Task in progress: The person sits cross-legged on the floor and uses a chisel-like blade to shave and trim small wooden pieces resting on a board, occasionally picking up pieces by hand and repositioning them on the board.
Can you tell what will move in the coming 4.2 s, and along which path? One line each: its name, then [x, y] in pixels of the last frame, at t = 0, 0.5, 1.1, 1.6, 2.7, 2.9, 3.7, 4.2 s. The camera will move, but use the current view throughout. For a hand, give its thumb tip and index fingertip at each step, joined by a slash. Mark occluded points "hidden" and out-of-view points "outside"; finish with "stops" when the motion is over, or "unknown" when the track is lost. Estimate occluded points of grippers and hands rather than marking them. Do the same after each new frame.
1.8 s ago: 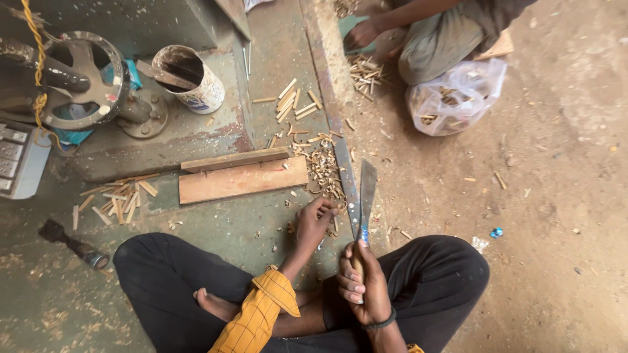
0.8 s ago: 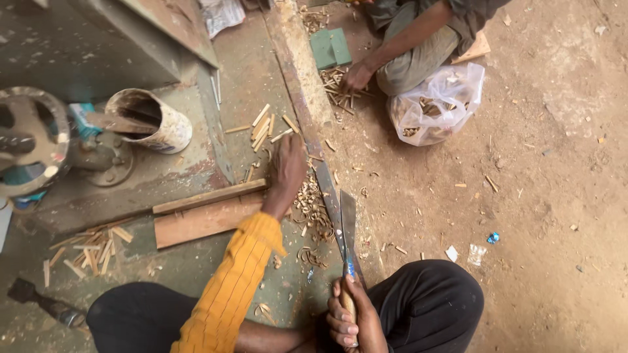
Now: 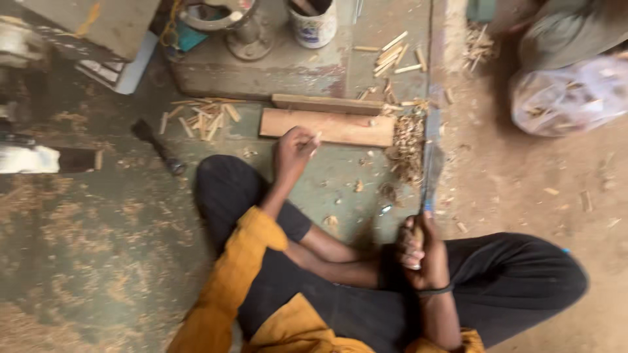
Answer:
wide metal scraper blade with wooden handle and blue collar: [429, 196] [431, 197] [370, 187] [339, 179] [359, 181] [349, 186] [334, 169] [328, 181]
small wooden stick: [315, 142] [333, 121] stops
left hand: [317, 142]/[312, 138] [337, 120]/[332, 120] [325, 152]/[329, 137] [328, 167]/[334, 154] [331, 136]/[335, 124] [328, 137]/[328, 121] [317, 157]/[337, 137] [317, 177]/[330, 151]
right hand: [427, 214]/[412, 226] [428, 215]/[413, 225] [368, 213]/[363, 217] [329, 204]/[332, 209] [350, 202]/[346, 211] [345, 205]/[340, 214] [332, 181]/[333, 190] [327, 199]/[324, 213]

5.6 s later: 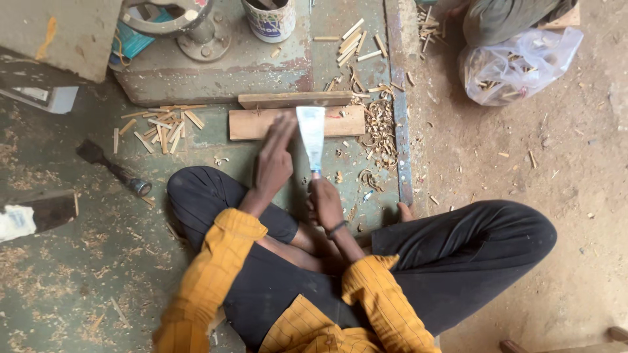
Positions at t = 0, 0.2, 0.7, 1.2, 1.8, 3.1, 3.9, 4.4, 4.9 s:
wide metal scraper blade with wooden handle and blue collar: [314, 159] [349, 169] [378, 176] [379, 172] [379, 176] [366, 180] [334, 185] [308, 180] [311, 181]
small wooden stick: [305, 116] [305, 116] [324, 161] [345, 210] [344, 216] [300, 116] stops
left hand: [283, 148]/[289, 120] [288, 140]/[286, 124] [317, 138]/[308, 136] [337, 216]/[337, 208] [338, 221]/[342, 209] [300, 120]/[297, 115] [293, 122]/[290, 116] [310, 181]/[309, 160] [314, 182]/[313, 161]
right hand: [317, 177]/[312, 192] [349, 191]/[335, 203] [357, 196]/[359, 204] [353, 195]/[356, 196] [356, 197]/[358, 198] [355, 203]/[345, 207] [336, 207]/[337, 197] [311, 202]/[318, 188] [315, 203]/[321, 190]

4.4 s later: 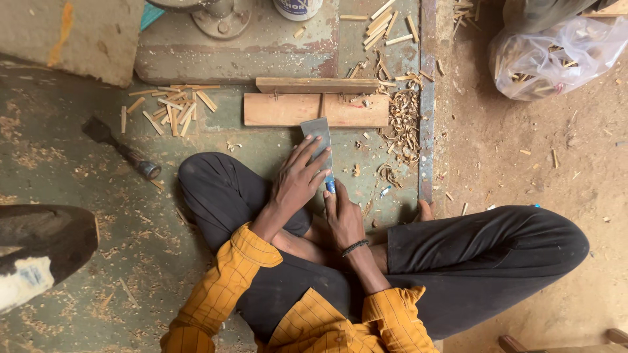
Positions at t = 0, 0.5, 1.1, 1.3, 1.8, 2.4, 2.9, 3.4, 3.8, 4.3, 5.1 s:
wide metal scraper blade with wooden handle and blue collar: [325, 170] [328, 171] [327, 165] [327, 156] [327, 156] [328, 154] [326, 144] [393, 180] [374, 177] [328, 168] [320, 143]
left hand: [327, 172]/[327, 150] [331, 172]/[331, 150] [333, 165]/[333, 141] [332, 151]/[332, 128] [334, 152]/[333, 127] [334, 146]/[333, 123] [321, 133]/[325, 113] [321, 98]/[317, 96] [319, 101]/[314, 97] [326, 159]/[327, 147] [318, 135]/[322, 119]
right hand: [327, 194]/[334, 178] [331, 195]/[337, 181] [328, 186]/[336, 175] [328, 175]/[334, 166] [328, 179]/[332, 170] [328, 173]/[336, 162] [326, 163]/[317, 158] [382, 200]/[373, 197] [360, 197]/[357, 195] [330, 187]/[335, 179] [316, 158]/[317, 159]

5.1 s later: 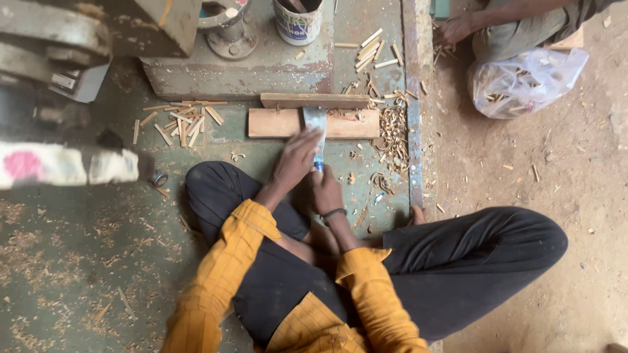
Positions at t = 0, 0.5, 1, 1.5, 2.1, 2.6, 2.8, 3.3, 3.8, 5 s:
wide metal scraper blade with wooden handle and blue collar: [317, 155] [385, 185] [390, 181] [384, 180] [378, 179] [381, 180] [380, 180] [382, 183] [410, 185] [390, 182]
small wooden stick: [317, 118] [316, 117] [256, 136] hidden hidden hidden hidden hidden hidden hidden
small wooden stick: [386, 64] [386, 64] [386, 64] [386, 64] [386, 64] [386, 64] [386, 64] [386, 64] [386, 64] [307, 136]
left hand: [315, 147]/[319, 132] [320, 121]/[312, 116] [259, 138]/[255, 128] [323, 275]/[342, 255] [340, 299]/[366, 272] [342, 313]/[364, 278] [342, 302]/[359, 279] [354, 310]/[366, 283] [370, 126]/[369, 116] [302, 147]/[300, 138]
right hand: [313, 169]/[314, 171] [373, 201]/[367, 205] [367, 203]/[371, 203] [365, 203]/[367, 202] [357, 200]/[361, 201] [359, 201]/[363, 201] [360, 201]/[362, 202] [360, 202]/[363, 202] [386, 200]/[384, 202] [368, 201]/[369, 201]

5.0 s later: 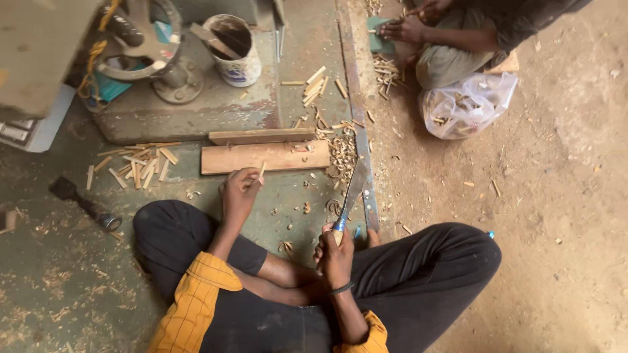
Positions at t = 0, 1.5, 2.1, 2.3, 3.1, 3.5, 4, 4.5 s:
wide metal scraper blade with wooden handle and blue collar: [345, 209] [336, 211] [333, 212] [330, 211] [282, 214] [281, 213] [276, 190] [281, 217]
small wooden stick: [262, 171] [273, 153] stops
left hand: [259, 181]/[257, 172] [275, 162]/[273, 152] [272, 158]/[271, 157] [271, 154]/[270, 154] [283, 218]/[284, 197] [287, 216]/[287, 196] [282, 191]/[283, 174] [283, 217]/[285, 199]
right hand: [326, 229]/[326, 230] [322, 232]/[322, 233] [319, 234]/[319, 234] [314, 234]/[315, 232] [284, 231]/[288, 225] [282, 227]/[289, 226] [272, 199]/[279, 200] [279, 233]/[285, 233]

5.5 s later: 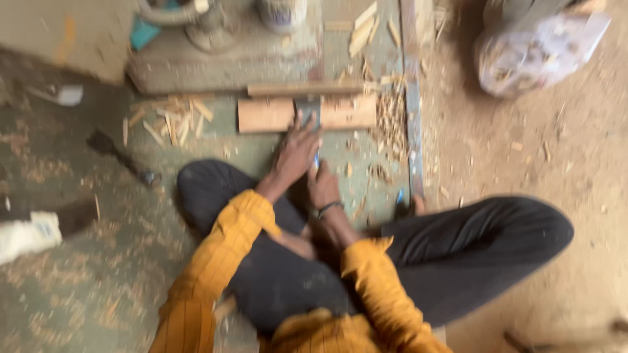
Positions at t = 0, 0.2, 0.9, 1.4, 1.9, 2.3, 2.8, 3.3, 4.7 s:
wide metal scraper blade with wooden handle and blue collar: [313, 147] [314, 169] [316, 178] [315, 162] [343, 159] [372, 170] [391, 161] [385, 162] [321, 150]
small wooden stick: [313, 108] [313, 108] [313, 108] [313, 108] [313, 108] [316, 105] [351, 195] [307, 111] hidden
left hand: [319, 143]/[321, 127] [322, 160]/[322, 142] [323, 173]/[317, 148] [320, 153]/[318, 134] [299, 135]/[298, 120] [312, 108]/[308, 106] [350, 198]/[352, 184] [310, 118]/[306, 111] [324, 152]/[327, 132]
right hand: [307, 159]/[314, 161] [312, 174]/[320, 172] [316, 194]/[323, 192] [311, 172]/[319, 172] [343, 174]/[336, 189] [362, 188]/[358, 198] [367, 181]/[366, 184] [363, 181]/[362, 179] [321, 157]/[326, 151]

